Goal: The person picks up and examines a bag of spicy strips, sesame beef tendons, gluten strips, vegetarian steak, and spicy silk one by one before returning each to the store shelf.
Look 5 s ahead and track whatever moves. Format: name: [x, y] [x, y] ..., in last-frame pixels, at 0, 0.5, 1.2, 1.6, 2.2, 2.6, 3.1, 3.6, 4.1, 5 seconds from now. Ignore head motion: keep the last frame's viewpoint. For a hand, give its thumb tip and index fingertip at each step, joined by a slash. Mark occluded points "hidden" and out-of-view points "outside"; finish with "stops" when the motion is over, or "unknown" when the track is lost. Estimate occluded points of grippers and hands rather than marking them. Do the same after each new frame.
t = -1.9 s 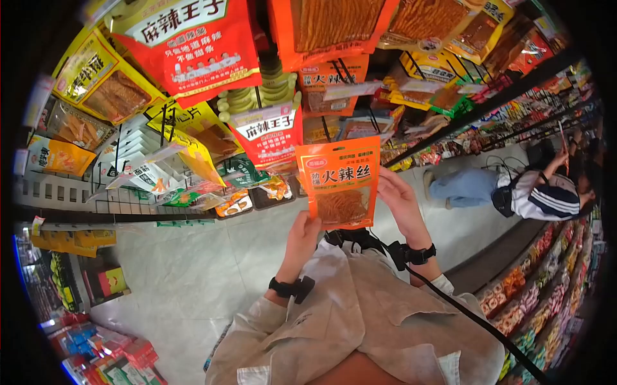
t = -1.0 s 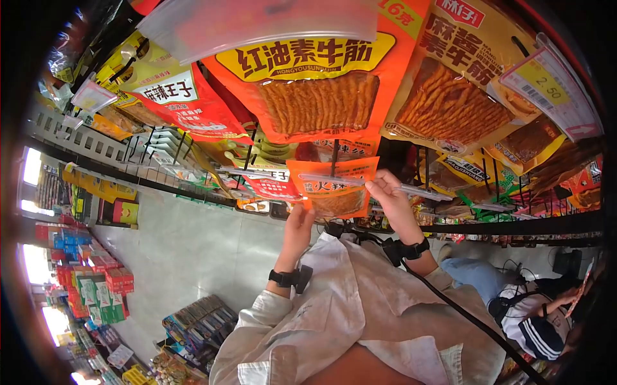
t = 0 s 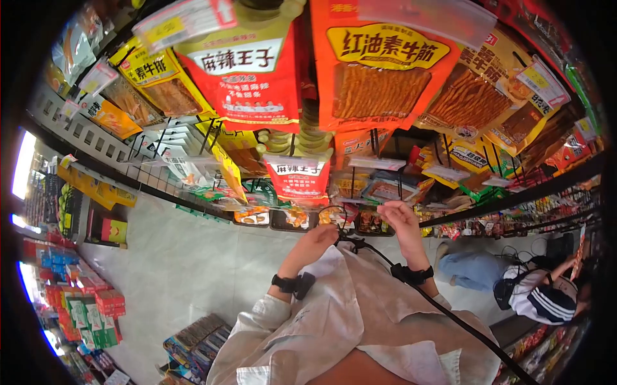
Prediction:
red crown-topped bag of spicy strips: [246, 72] [246, 72] [246, 72] [246, 72] [246, 72] [246, 72] [246, 72] [246, 72] [246, 72] [239, 109]
left hand: [337, 236]/[336, 226] [310, 289]/[313, 282] [344, 318]/[346, 310] [376, 364]/[376, 353] [360, 370]/[359, 359] [318, 352]/[318, 340] [266, 333]/[264, 323] [262, 323]/[259, 314] [264, 234]/[264, 225] [215, 155]/[221, 140]
right hand: [388, 210]/[385, 204] [343, 275]/[336, 268] [385, 326]/[385, 321] [411, 352]/[413, 347] [388, 352]/[383, 347] [346, 340]/[338, 335] [285, 316]/[274, 314] [272, 289]/[263, 285] [329, 230]/[328, 224] [274, 167]/[288, 120]

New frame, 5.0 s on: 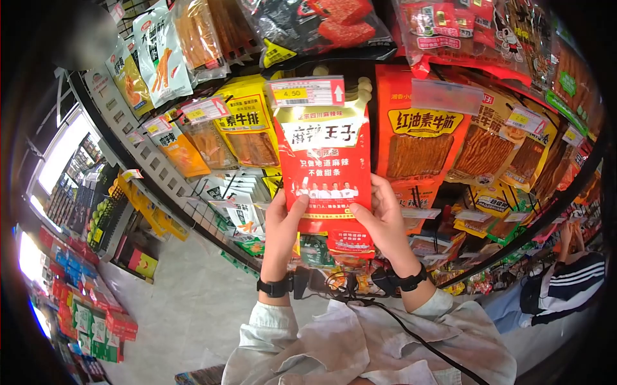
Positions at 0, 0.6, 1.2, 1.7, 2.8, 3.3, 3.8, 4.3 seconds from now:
red crown-topped bag of spicy strips: [325, 164] [297, 254] [328, 328] [411, 358] [417, 356] [388, 351] [370, 352] [385, 363]
left hand: [303, 196]/[306, 187] [273, 280]/[276, 268] [308, 340]/[313, 332] [378, 379]/[384, 367] [383, 378]/[388, 358] [381, 382]/[385, 356] [360, 372]/[366, 359] [367, 384]/[374, 370]
right hand: [352, 207]/[361, 175] [310, 296]/[314, 272] [329, 356]/[332, 345] [405, 382]/[406, 373] [411, 383]/[411, 372] outside/[383, 364] [396, 384]/[400, 373] [412, 382]/[415, 371]

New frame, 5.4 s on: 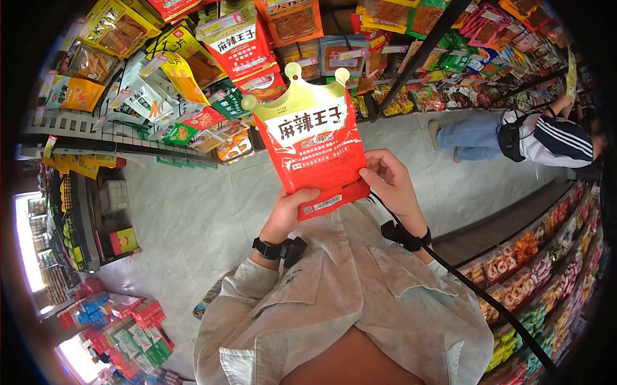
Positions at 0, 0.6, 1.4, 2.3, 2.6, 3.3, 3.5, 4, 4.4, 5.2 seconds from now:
red crown-topped bag of spicy strips: [314, 144] [336, 144] [343, 149] [216, 100] [195, 55] [182, 8] [183, 19] [179, 3] [173, 4] [172, 9]
left hand: [314, 190]/[317, 168] [343, 191]/[345, 156] [330, 194]/[320, 176] [194, 146]/[181, 130] [174, 101]/[152, 87] [164, 34]/[136, 29] [167, 39]/[137, 34] [167, 22]/[139, 20] [156, 2]/outside outside
right hand: [362, 172]/[361, 160] [353, 189]/[357, 145] [356, 175]/[347, 169] [211, 107]/[211, 87] [184, 47]/[194, 5] outside outside outside outside outside

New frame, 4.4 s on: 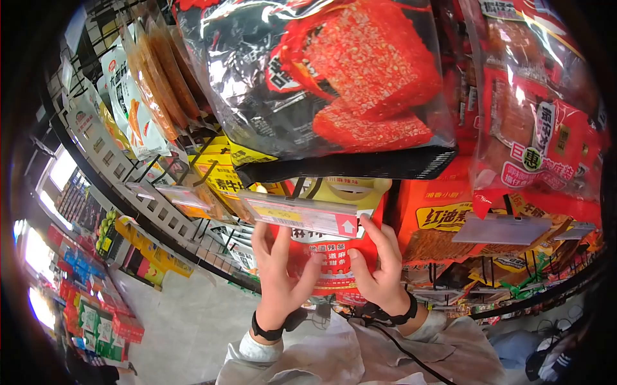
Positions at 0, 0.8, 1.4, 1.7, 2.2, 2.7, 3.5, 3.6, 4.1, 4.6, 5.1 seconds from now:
red crown-topped bag of spicy strips: [326, 245] [327, 269] [338, 245] [337, 245] [333, 240] [336, 232] [335, 220] stops
left hand: [311, 256]/[284, 216] [302, 255]/[311, 245] [306, 229]/[311, 205] [311, 230]/[319, 212] [302, 230]/[309, 209] [320, 230]/[307, 202] [284, 321]/[287, 303] [274, 331]/[277, 318] [268, 374]/[270, 368] outside outside
right hand: [354, 252]/[360, 221] [349, 273]/[344, 266] [357, 252]/[355, 232] [358, 253]/[355, 232] [355, 253]/[350, 234] [352, 248]/[364, 209] [345, 316]/[347, 301] [345, 328]/[342, 323] [319, 382]/[313, 378] outside outside

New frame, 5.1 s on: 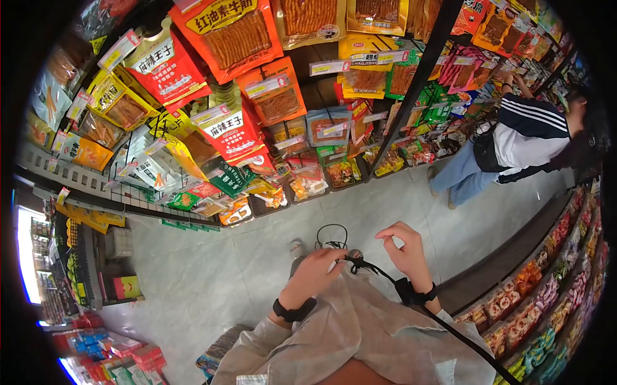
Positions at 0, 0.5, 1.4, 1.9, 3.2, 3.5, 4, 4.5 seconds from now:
gold bag of sesame beef tendon snack: [309, 14] [309, 14] [309, 14] [307, 3] [309, 141] [330, 157] [365, 208] [346, 229]
left hand: [342, 265]/[347, 253] [338, 226]/[341, 216] [297, 83]/[287, 55] [300, 33]/[269, 15] [297, 147]/[287, 129] [325, 166]/[308, 145] [364, 212]/[344, 204] [349, 254]/[330, 241]
right hand: [388, 239]/[381, 236] [375, 197]/[367, 196] [347, 63]/[346, 45] [337, 27]/[338, 19] [338, 157]/[335, 135] [363, 175]/[356, 159] [395, 212]/[382, 201] [379, 232]/[368, 222]

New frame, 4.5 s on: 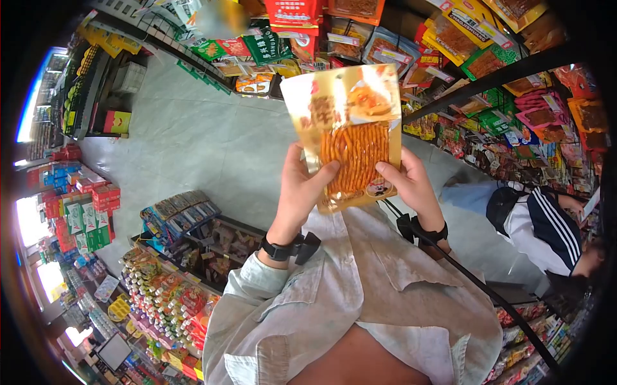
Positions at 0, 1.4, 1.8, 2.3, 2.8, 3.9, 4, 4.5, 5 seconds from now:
gold bag of sesame beef tendon snack: [348, 138] [225, 81] [261, 54] [267, 51] [233, 72] [363, 187] [374, 194] [389, 180] [368, 82]
left hand: [335, 164]/[324, 140] [212, 122]/[226, 112] [230, 85]/[244, 80] [235, 74]/[247, 70] [206, 105]/[212, 100] [338, 209]/[344, 191] [348, 215]/[353, 194] [360, 203]/[363, 180] [339, 110]/[345, 89]
right hand: [378, 164]/[374, 147] [252, 90]/[244, 80] [289, 66]/[282, 57] [289, 64]/[286, 54] [249, 97]/[250, 87] [374, 215]/[375, 200] [383, 221]/[385, 204] [388, 208]/[396, 187] [385, 112]/[399, 90]

